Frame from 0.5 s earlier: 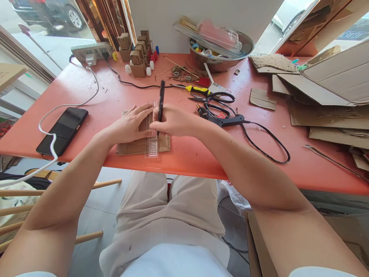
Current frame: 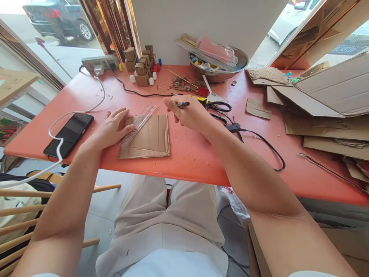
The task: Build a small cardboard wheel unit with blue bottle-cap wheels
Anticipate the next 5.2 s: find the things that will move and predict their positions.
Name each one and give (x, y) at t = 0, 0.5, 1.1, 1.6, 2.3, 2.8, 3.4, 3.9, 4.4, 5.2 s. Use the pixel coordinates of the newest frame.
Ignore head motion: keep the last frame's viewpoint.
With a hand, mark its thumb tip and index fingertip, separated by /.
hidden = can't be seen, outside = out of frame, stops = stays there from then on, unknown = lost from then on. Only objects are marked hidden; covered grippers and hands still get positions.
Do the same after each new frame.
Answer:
square brown cardboard piece: (146, 137) (146, 137) (145, 137) (142, 136) (144, 114) (158, 52) (185, 50) (174, 53) (169, 40) (152, 36)
clear plastic ruler: (138, 126) (114, 126) stops
black marker pen: (182, 105) (178, 115) (174, 130) (172, 131) (172, 130) stops
black scissors: (213, 106) (213, 106) (213, 106) (213, 106) (213, 106) (213, 106) (213, 106) (213, 106) (211, 110) (248, 64)
left hand: (133, 124)/(130, 111) (129, 115)/(133, 104) (153, 139)/(154, 111) (152, 128)/(149, 116) (140, 88)/(132, 93) (140, 73)/(139, 67) (163, 82)/(160, 88) (157, 86)/(150, 89) (167, 89)/(155, 91) (153, 76)/(146, 88)
right hand: (155, 98)/(171, 115) (172, 116)/(166, 118) (175, 122)/(166, 124) (173, 121)/(164, 125) (174, 123)/(164, 126) (158, 93)/(159, 94) (202, 73)/(213, 82) (219, 105)/(215, 104) (219, 121)/(214, 114) (221, 78)/(236, 84)

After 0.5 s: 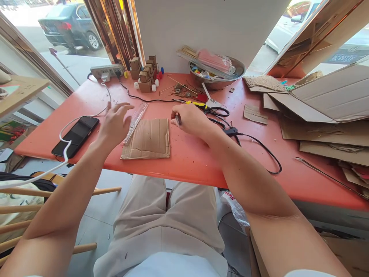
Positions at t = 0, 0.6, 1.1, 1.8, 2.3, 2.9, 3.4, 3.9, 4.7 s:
square brown cardboard piece: (148, 139) (147, 139) (144, 138) (146, 117) (160, 63) (185, 62) (174, 64) (170, 54) (156, 51)
black marker pen: (178, 119) (174, 133) (173, 134) stops
black scissors: (212, 111) (212, 111) (212, 111) (212, 111) (212, 111) (212, 111) (212, 111) (210, 114) (241, 73)
left hand: (132, 119)/(137, 108) (154, 141)/(156, 115) (153, 131)/(151, 120) (143, 94)/(136, 98) (144, 80)/(143, 75) (165, 89)/(162, 94) (159, 92)/(152, 94) (168, 95)/(157, 97) (156, 84)/(148, 94)
right hand: (173, 120)/(167, 121) (176, 126)/(167, 128) (174, 125)/(165, 128) (175, 127)/(165, 129) (160, 99)/(161, 99) (201, 81)/(211, 89) (218, 111)/(214, 110) (217, 126)/(213, 119) (218, 86)/(233, 91)

